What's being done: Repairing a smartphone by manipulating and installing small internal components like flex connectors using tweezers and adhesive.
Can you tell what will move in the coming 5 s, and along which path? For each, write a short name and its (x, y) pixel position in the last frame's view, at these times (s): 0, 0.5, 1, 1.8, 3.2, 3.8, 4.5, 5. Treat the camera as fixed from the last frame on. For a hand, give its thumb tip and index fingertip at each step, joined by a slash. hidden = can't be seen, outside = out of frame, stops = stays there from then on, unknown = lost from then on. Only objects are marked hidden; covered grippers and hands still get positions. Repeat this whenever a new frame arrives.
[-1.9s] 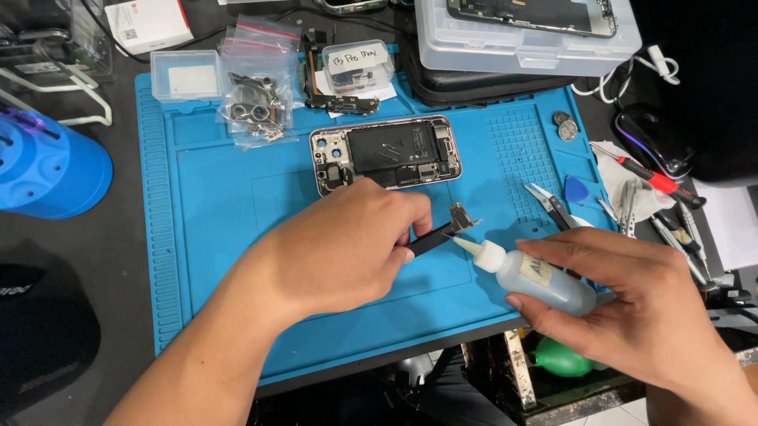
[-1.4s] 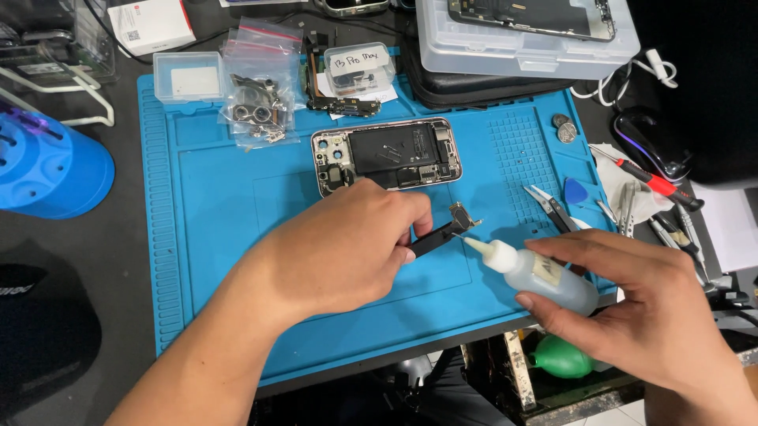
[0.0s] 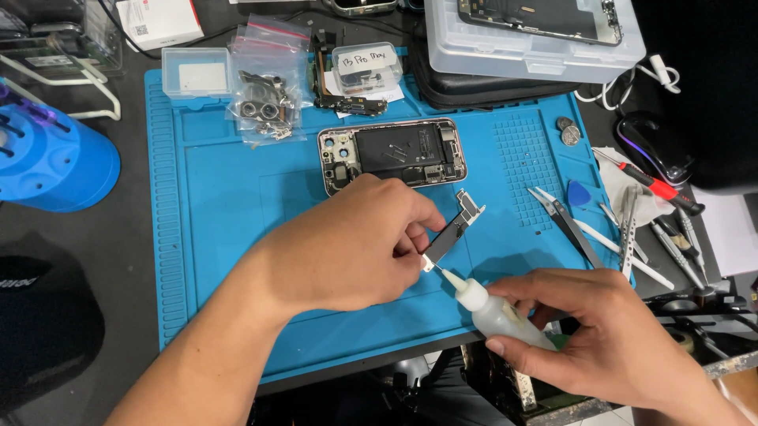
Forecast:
translucent squeeze bottle with needle tip: (500, 317) (500, 317) (498, 316) (501, 304) (512, 294) outside outside outside
narrow black phone circuit board with metal ends: (448, 237) (450, 239) (452, 241) (446, 238) (441, 241) (432, 242) (428, 249) (431, 253)
left hand: (412, 259)/(434, 248) (416, 265)/(437, 246) (419, 267)/(437, 255) (387, 256)/(384, 264) (388, 257)/(382, 265) (385, 251)/(423, 222) (402, 286)/(450, 226) (410, 289)/(467, 204)
right hand: (492, 345)/(487, 296) (489, 345)/(485, 299) (489, 341)/(484, 294) (495, 330)/(490, 283) (506, 315)/(505, 276) outside outside (675, 280)/(668, 261)

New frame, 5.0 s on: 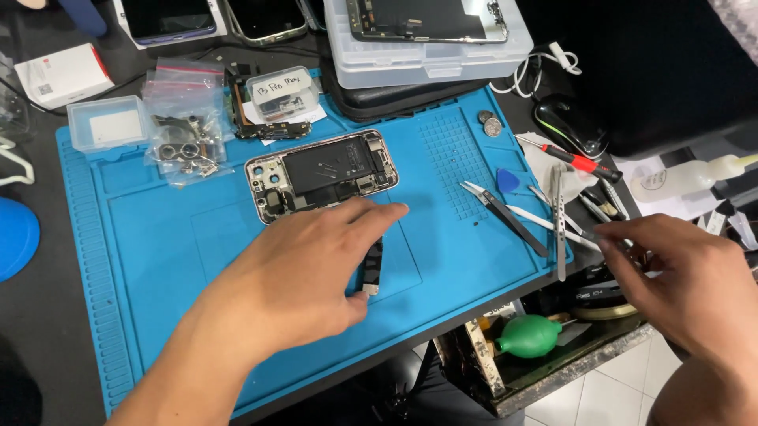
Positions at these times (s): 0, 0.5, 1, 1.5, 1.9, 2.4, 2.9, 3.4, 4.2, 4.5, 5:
narrow black phone circuit board with metal ends: (373, 260) (374, 259) (367, 257) (369, 264) (369, 261) (380, 256) (384, 254) (386, 248) (390, 246) (386, 242) (383, 271)
thin metal pry tool: (559, 214) (526, 229) (485, 247) (429, 272) (423, 277) (416, 293) (414, 289) (410, 297) (413, 300) (413, 301) (448, 269)
left hand: (358, 300)/(401, 208) (371, 306)/(373, 216) (348, 281)/(327, 268) (328, 299)/(322, 285) (301, 289)/(303, 307) (314, 284)/(329, 296) (310, 289)/(333, 302) (322, 294)/(335, 307) (318, 300)/(342, 305) (321, 299)/(348, 298) (377, 302)/(374, 195)
right hand: (606, 247)/(597, 230) (591, 224)/(605, 222) (594, 262)/(578, 265) (430, 278)/(421, 277) (423, 284)/(415, 280) (410, 298)/(406, 291) (413, 298)/(408, 291) (404, 303)/(400, 296) (403, 301)/(398, 292) (403, 303)/(399, 294) (447, 274)/(439, 271)

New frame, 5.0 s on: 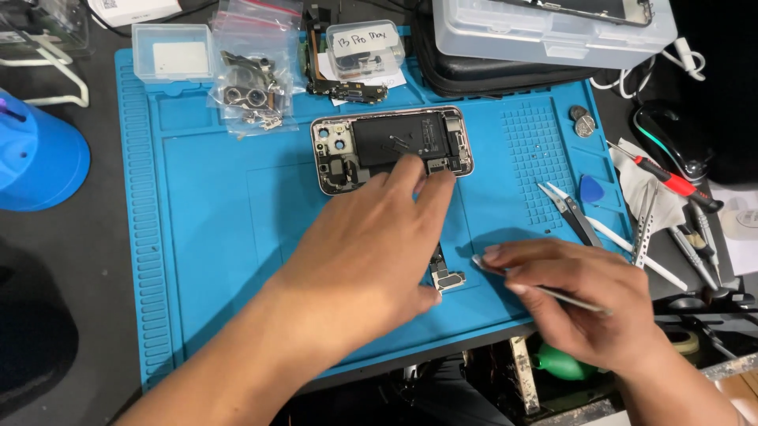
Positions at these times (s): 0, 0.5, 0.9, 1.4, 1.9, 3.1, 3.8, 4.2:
narrow black phone circuit board with metal ends: (439, 267) (454, 282) (452, 280) (450, 281) (450, 283) (449, 290) (445, 290) (443, 287)
thin metal pry tool: (542, 288) (504, 297) (501, 297) (499, 301) (497, 303) (493, 314) stops
left hand: (426, 299)/(444, 183) (435, 293)/(435, 228) (443, 300)/(434, 238) (444, 302)/(435, 234) (443, 304)/(436, 232) (415, 295)/(439, 251) (403, 254)/(431, 255) (406, 250)/(427, 253)
right hand: (521, 287)/(510, 281) (490, 294)/(476, 284) (485, 293)/(470, 282) (481, 293)/(467, 286) (479, 292)/(465, 284) (477, 306)/(464, 296) (468, 303)/(462, 296) (469, 305)/(467, 296)

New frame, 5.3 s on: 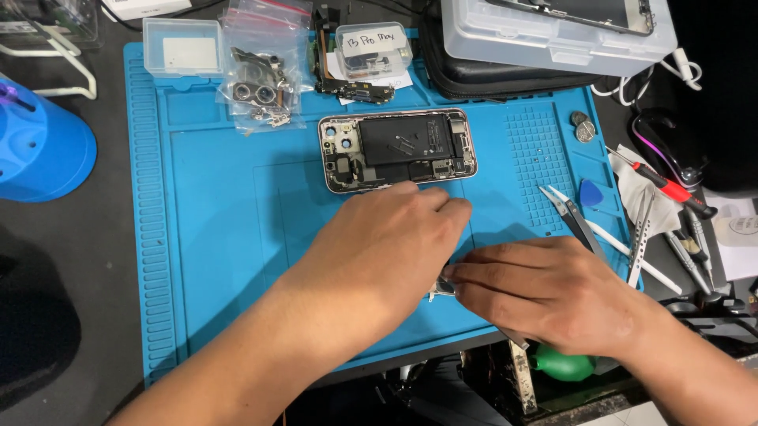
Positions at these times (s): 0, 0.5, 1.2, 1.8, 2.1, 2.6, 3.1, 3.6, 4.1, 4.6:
thin metal pry tool: (487, 311) (492, 310) (496, 287) (492, 261) (508, 293) (504, 297) (502, 301) (508, 267) (508, 258) (499, 298)
left hand: (405, 246)/(431, 250) (408, 250)/(432, 251) (414, 254)/(434, 253) (420, 264)/(439, 247) (429, 285)/(437, 255) (434, 302)/(442, 249) (435, 300)/(441, 248) (438, 297)/(443, 248) (431, 297)/(445, 248) (429, 304)/(442, 249)
right hand: (471, 305)/(463, 295) (483, 305)/(465, 294) (473, 284)/(463, 279) (469, 276)/(470, 264) (486, 290)/(478, 284) (483, 293)/(474, 284) (482, 293)/(472, 286) (483, 273)/(476, 265) (484, 270)/(476, 260) (483, 288)/(471, 280)

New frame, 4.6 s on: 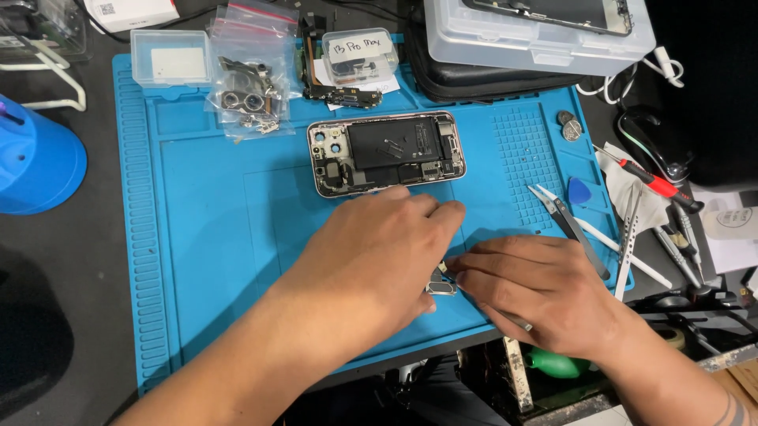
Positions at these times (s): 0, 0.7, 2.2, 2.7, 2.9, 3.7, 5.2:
thin metal pry tool: (488, 297) (491, 271) (487, 294) (484, 290) (484, 296) (491, 269) (487, 294)
left hand: (421, 304)/(432, 250) (423, 303)/(436, 246) (422, 307)/(437, 246) (419, 304)/(432, 251) (420, 302)/(436, 248) (421, 309)/(438, 245) (434, 294)/(436, 245)
right hand: (472, 287)/(460, 280) (471, 274)/(460, 267) (479, 284)/(457, 279) (464, 282)/(455, 273) (464, 287)/(452, 276) (461, 272)/(456, 266) (471, 284)/(457, 275)

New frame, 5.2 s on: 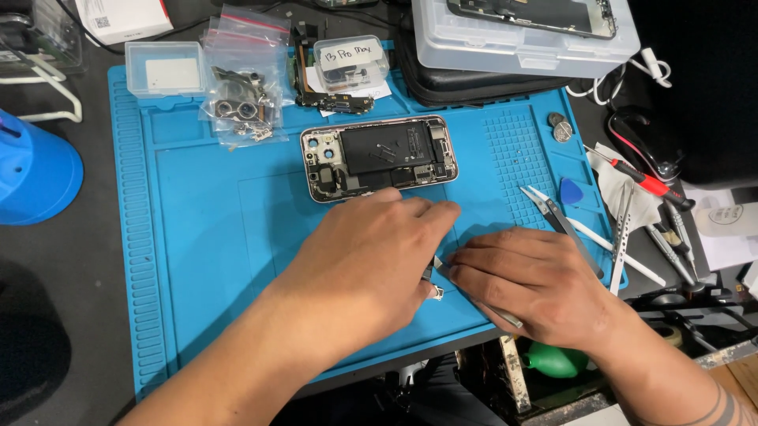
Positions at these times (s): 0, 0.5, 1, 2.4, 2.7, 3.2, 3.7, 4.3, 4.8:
narrow black phone circuit board with metal ends: (431, 279) (430, 278) (425, 286) (451, 237) stops
left hand: (429, 295)/(430, 247) (430, 298)/(427, 249) (405, 271)/(425, 264) (411, 265)/(417, 269) (406, 270)/(419, 269) (382, 267)/(412, 274) (398, 269)/(414, 271) stops
right hand: (464, 285)/(451, 276) (467, 284)/(451, 272) (470, 289)/(469, 278) (481, 304)/(448, 288) (467, 300)/(449, 286) (467, 293)/(450, 280) stops

